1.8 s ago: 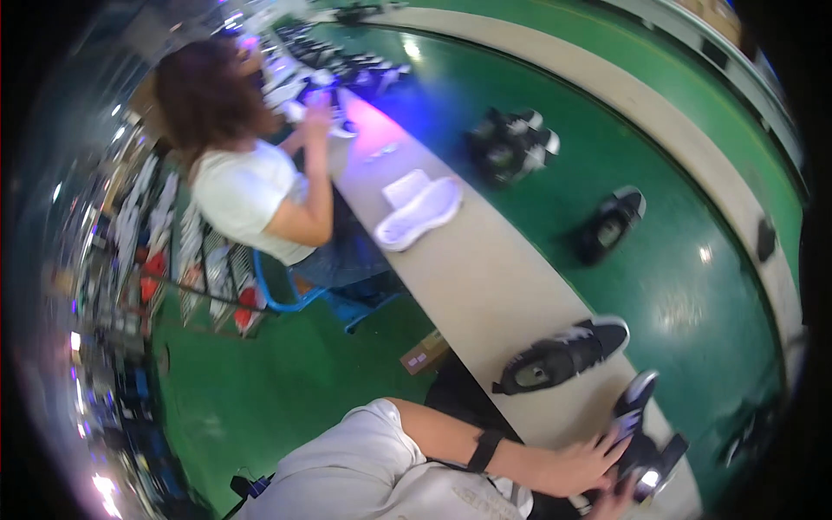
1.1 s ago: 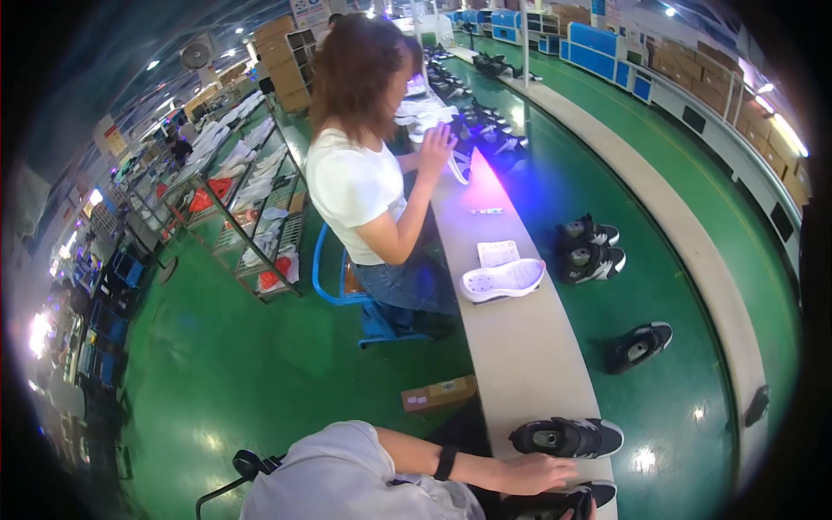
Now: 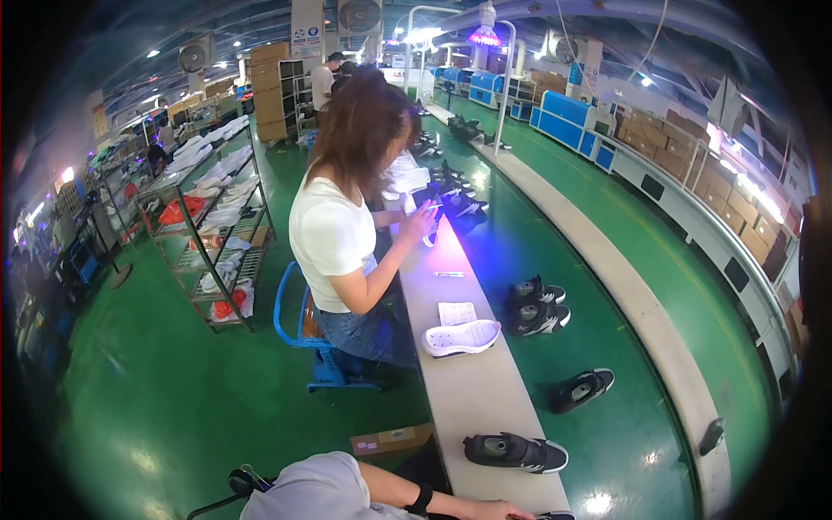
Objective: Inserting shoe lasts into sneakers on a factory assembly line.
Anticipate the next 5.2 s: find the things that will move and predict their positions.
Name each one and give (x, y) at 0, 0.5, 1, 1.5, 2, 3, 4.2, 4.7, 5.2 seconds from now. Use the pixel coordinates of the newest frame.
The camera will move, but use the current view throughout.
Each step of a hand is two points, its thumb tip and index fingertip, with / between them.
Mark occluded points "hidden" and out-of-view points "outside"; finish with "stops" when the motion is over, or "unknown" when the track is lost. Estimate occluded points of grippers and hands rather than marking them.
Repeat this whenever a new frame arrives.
black and white sneaker: (553, 516) outside outside outside outside outside (589, 393) stops
left hand: outside (523, 516)/(524, 514) (506, 510)/(511, 509) outside outside/(537, 511) (544, 510)/(534, 506) (532, 457)/(562, 436) outside/(523, 517) (529, 516)/(526, 514)
right hand: outside outside outside/(532, 516) outside/(525, 518) (556, 513)/(573, 502) outside outside outside outside

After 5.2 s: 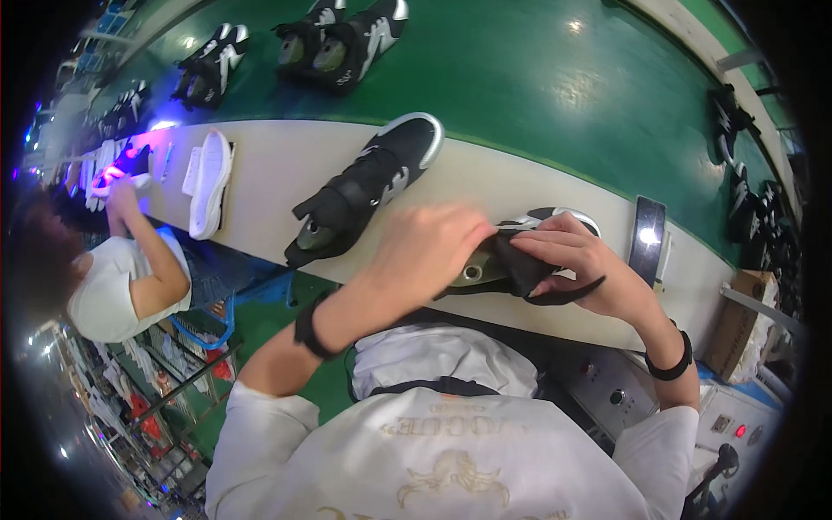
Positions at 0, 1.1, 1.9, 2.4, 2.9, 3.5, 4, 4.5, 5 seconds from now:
black and white sneaker: (364, 188) (364, 188) (338, 159) (322, 184) stops
black and white sneaker: (517, 255) (521, 268) (378, 203) (348, 214) (439, 100) (432, 65) stops
black and white sneaker: hidden hidden (748, 208) (736, 199) (725, 193) (558, 213) (500, 235) (515, 223) (491, 248)
left hand: (482, 241)/(479, 239) (494, 288)/(498, 275) (308, 208)/(300, 171) (333, 242)/(332, 205) (466, 66)/(469, 57) (550, 248)/(547, 196) (458, 217)/(453, 221) (486, 285)/(476, 215) (474, 269)/(494, 222)
right hand: (540, 295)/(520, 243) (512, 250)/(519, 242) (326, 220)/(342, 217) (738, 199)/(744, 209) (723, 192)/(723, 201) (554, 283)/(576, 272) (499, 278)/(511, 235) (486, 264)/(490, 248) (494, 272)/(503, 257)

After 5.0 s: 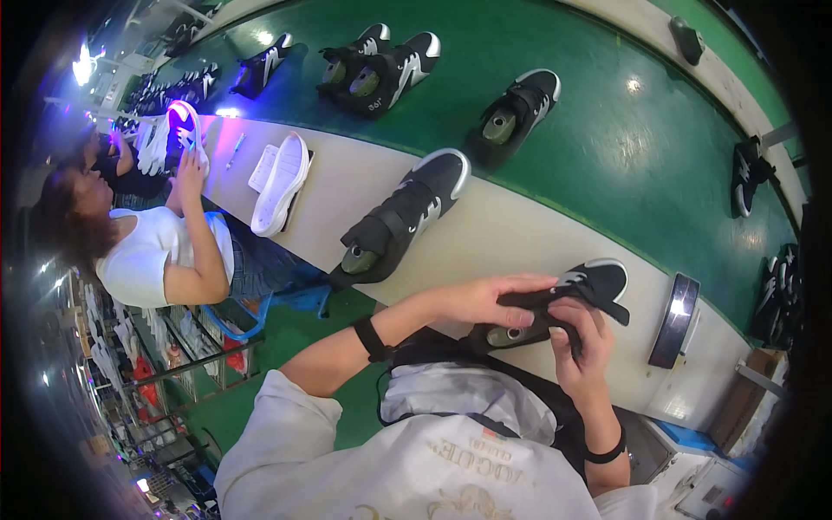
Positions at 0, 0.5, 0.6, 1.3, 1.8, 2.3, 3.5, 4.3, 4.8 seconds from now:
black and white sneaker: (553, 307) (555, 301) (546, 306) (565, 294) (553, 284) (560, 291) (499, 105) stops
black and white sneaker: hidden hidden hidden hidden hidden hidden (763, 284) (743, 275) (538, 314)
left hand: (528, 322)/(551, 282) (527, 315)/(511, 315) (520, 359)/(520, 350) (549, 335)/(555, 311) (546, 292)/(546, 270) (545, 259)/(536, 245) (462, 298)/(472, 291) (486, 303)/(496, 294) (522, 320)/(528, 281)
right hand: (548, 328)/(557, 315) (532, 354)/(544, 293) (548, 356)/(545, 295) (547, 335)/(547, 284) (576, 266)/(576, 247) (559, 275)/(560, 283) (759, 272)/(770, 285) (755, 306)/(749, 300) (508, 390)/(528, 372)

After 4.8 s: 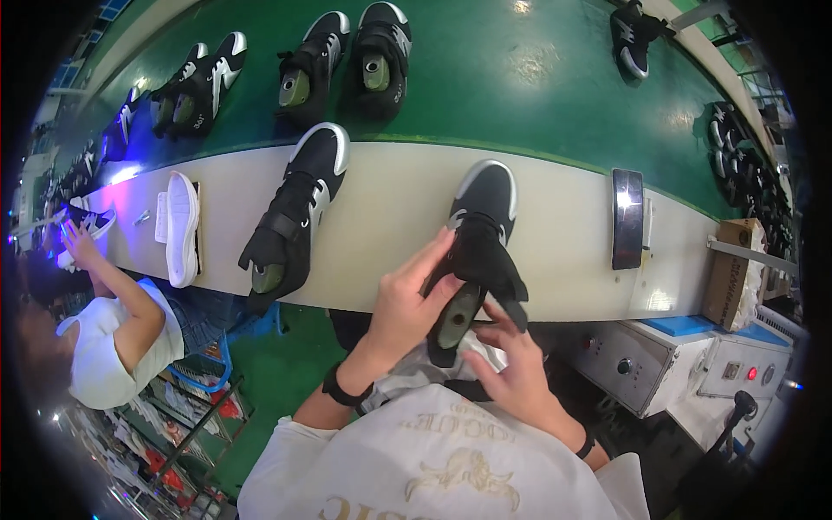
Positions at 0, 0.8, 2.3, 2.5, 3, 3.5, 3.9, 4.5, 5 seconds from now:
black and white sneaker: (294, 212) (294, 212) (294, 212) (294, 212) (294, 212) (294, 212) (363, 198) (389, 59) (389, 59)
black and white sneaker: (473, 260) (485, 248) (479, 246) (489, 237) (472, 234) (490, 256) (474, 231) (443, 67) (443, 67)
black and white sneaker: (634, 39) (634, 39) (634, 39) (634, 39) (634, 39) (634, 39) (634, 39) (596, 11) (582, 49)
left hand: (457, 273)/(449, 230) (472, 295)/(456, 233) (466, 313)/(467, 294) (481, 273)/(475, 245) (451, 210)/(433, 189) (421, 265)/(421, 244) (361, 272)/(334, 208) (375, 188)/(364, 144) (403, 271)/(384, 215)
right hand: (472, 348)/(487, 323) (468, 277)/(475, 265) (477, 281)/(454, 235) (493, 251)/(485, 195) (485, 194)/(474, 203) (513, 311)/(506, 274) (459, 287)/(472, 233) (565, 23)/(593, 31) (563, 70)/(590, 49)

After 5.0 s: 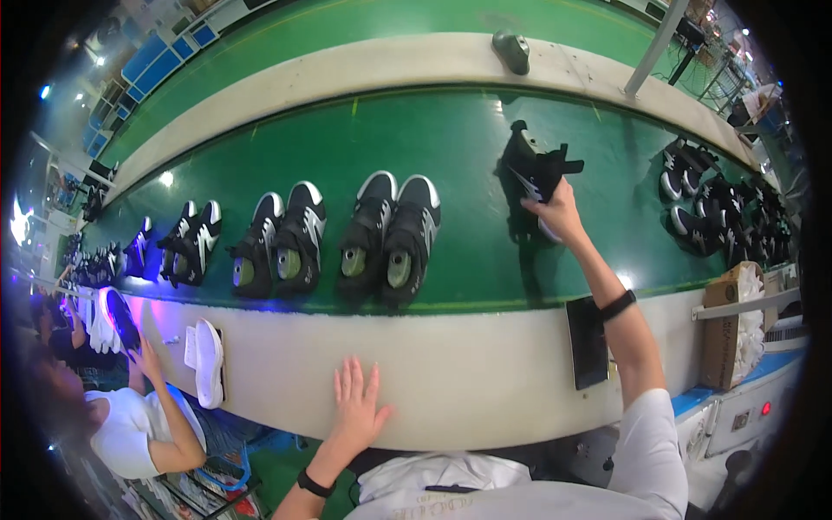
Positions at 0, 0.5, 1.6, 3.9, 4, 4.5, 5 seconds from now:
black and white sneaker: (537, 175) (481, 368) (425, 437) (389, 241) stops
black and white sneaker: hidden hidden hidden hidden (650, 213) (598, 266) (471, 373)
left hand: (394, 409)/(375, 367) (387, 380)/(388, 352) (426, 464)/(440, 461) (402, 389)/(405, 371) (407, 389)/(409, 369) (469, 393)/(460, 361) (463, 428)/(437, 368)
right hand: (525, 199)/(549, 167) (515, 380)/(500, 333) (466, 433)/(449, 403) (658, 222)/(662, 209) (659, 222)/(664, 212) (613, 280)/(623, 251) (479, 408)/(492, 382)

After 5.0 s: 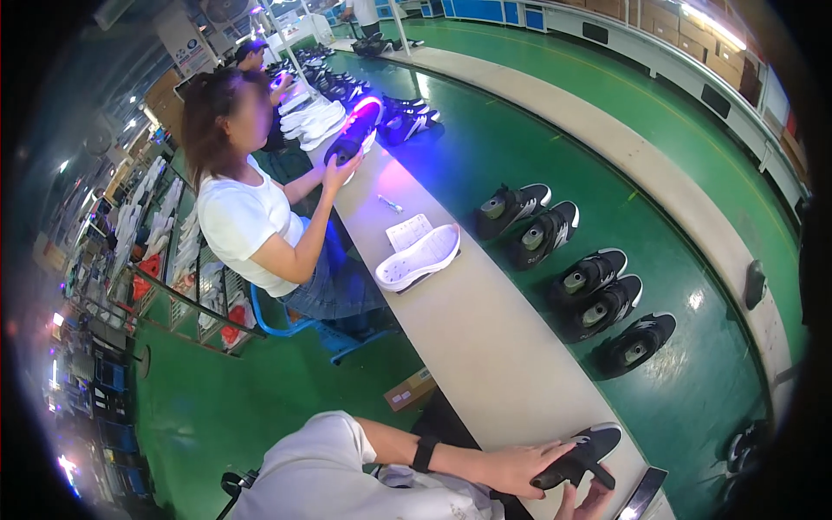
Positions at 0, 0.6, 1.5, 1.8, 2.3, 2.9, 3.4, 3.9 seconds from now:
black and white sneaker: (576, 459) (568, 464) (559, 461) (578, 464) (569, 455) (574, 434) (624, 338) (624, 338)
black and white sneaker: hidden hidden (744, 430) (744, 430) (744, 430) (744, 430) (746, 424) (718, 426)
left hand: (539, 488)/(570, 437) (558, 480)/(591, 448) (506, 491)/(520, 494) (550, 472)/(570, 457) (573, 430)/(580, 411) (555, 452)/(584, 433) (589, 404)/(613, 386) (529, 444)/(561, 418)
right hand: (567, 484)/(589, 476) (565, 477)/(576, 467) (557, 482)/(575, 451) (562, 476)/(580, 450) (591, 434)/(594, 432) (584, 465)/(578, 461) (719, 421)/(728, 437) (689, 444)/(707, 447)

